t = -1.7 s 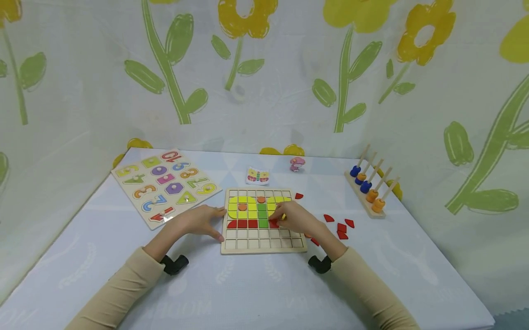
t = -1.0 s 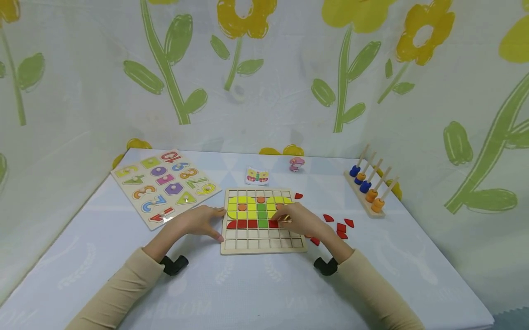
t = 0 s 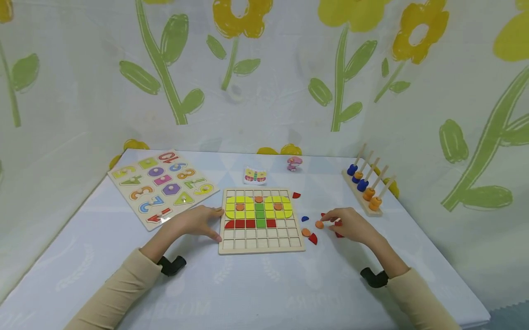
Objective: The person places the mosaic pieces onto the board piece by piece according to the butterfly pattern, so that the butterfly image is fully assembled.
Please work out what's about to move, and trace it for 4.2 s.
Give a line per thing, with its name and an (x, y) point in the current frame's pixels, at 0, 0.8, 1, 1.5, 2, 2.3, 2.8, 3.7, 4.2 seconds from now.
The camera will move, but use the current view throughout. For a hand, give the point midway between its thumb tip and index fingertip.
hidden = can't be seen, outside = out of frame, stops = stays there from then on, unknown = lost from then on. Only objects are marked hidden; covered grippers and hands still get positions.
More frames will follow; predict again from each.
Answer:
red square tile: (338, 225) (339, 226) (338, 224) (313, 220) (287, 224) (281, 223) stops
right hand: (324, 227) (336, 226) (335, 227) (311, 220) (285, 223) (279, 222) (279, 223) (296, 198) (295, 202)

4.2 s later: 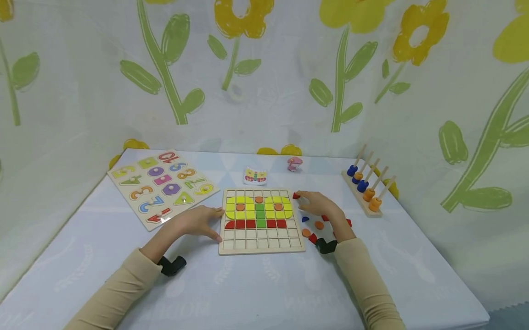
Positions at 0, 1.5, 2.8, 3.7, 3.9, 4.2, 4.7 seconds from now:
red quarter-circle tile: (296, 195) (301, 207) (304, 211) (291, 223) stops
right hand: (295, 202) (299, 209) (301, 209) (288, 221) (287, 221) (285, 222) (297, 212)

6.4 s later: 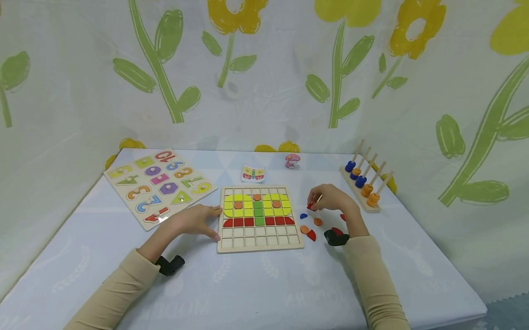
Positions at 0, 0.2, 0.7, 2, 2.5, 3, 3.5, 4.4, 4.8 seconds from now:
red quarter-circle tile: (311, 207) (305, 206) (281, 206) (229, 232) stops
right hand: (309, 208) (302, 207) (278, 207) (223, 230) (222, 235) (223, 235) (233, 231) (293, 233) (302, 234)

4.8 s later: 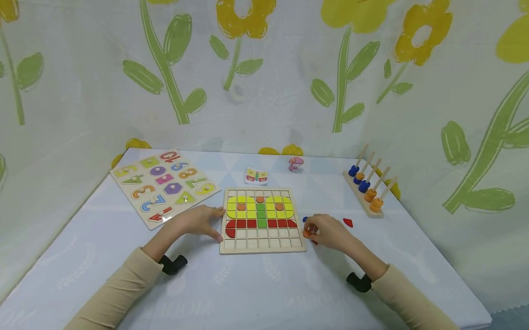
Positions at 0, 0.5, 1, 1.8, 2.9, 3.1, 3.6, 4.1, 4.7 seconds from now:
orange round tile: (308, 233) (307, 233) (295, 229) (249, 231) (241, 233) stops
right hand: (305, 237) (304, 237) (289, 232) (245, 233) (237, 234) (242, 233) (272, 236) (302, 240) (314, 243)

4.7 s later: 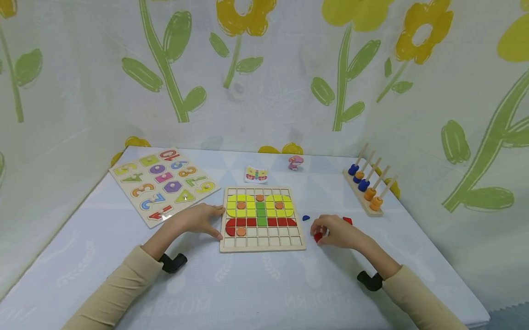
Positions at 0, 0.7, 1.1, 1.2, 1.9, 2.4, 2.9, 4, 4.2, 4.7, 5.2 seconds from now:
red quarter-circle tile: (317, 237) (313, 236) (297, 232) (291, 232) (258, 229) (251, 231) stops
right hand: (314, 242) (312, 238) (296, 233) (290, 232) (256, 229) (249, 230) (247, 232) (271, 225) (283, 223) (302, 221) (304, 223)

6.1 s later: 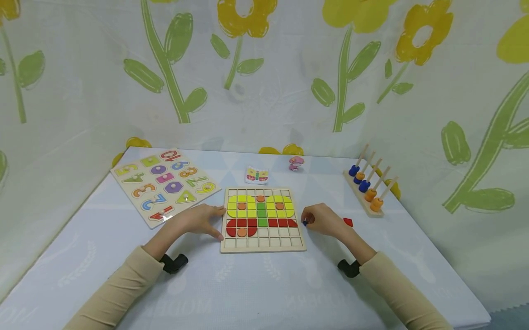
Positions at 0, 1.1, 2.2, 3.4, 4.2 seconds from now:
blue semicircle tile: (305, 222) (264, 230) stops
right hand: (303, 225) (260, 234) (264, 230) (324, 232) (337, 240)

